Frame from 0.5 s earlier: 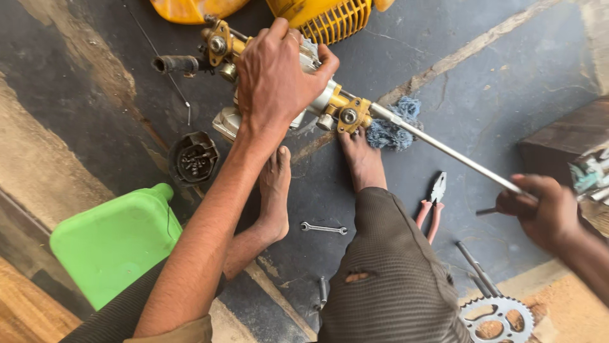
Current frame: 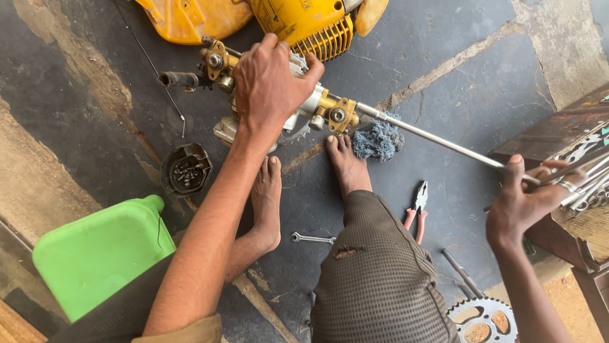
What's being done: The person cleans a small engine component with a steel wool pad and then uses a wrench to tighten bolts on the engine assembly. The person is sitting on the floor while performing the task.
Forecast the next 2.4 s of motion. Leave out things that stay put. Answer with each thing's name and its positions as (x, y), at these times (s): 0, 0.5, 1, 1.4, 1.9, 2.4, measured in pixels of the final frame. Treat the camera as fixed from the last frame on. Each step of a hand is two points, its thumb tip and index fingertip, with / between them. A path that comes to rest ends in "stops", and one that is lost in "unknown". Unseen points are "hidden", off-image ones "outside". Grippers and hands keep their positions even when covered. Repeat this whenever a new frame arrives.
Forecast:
left hand: (310, 56)/(284, 56) (319, 68)/(292, 70) (316, 65)/(291, 71) (310, 66)/(282, 65) (315, 66)/(286, 65) (314, 65)/(288, 69)
right hand: (530, 154)/(564, 158) (525, 155)/(548, 161) (508, 161)/(520, 192) (512, 171)/(509, 170) (506, 202)/(528, 170) (530, 173)/(521, 194)

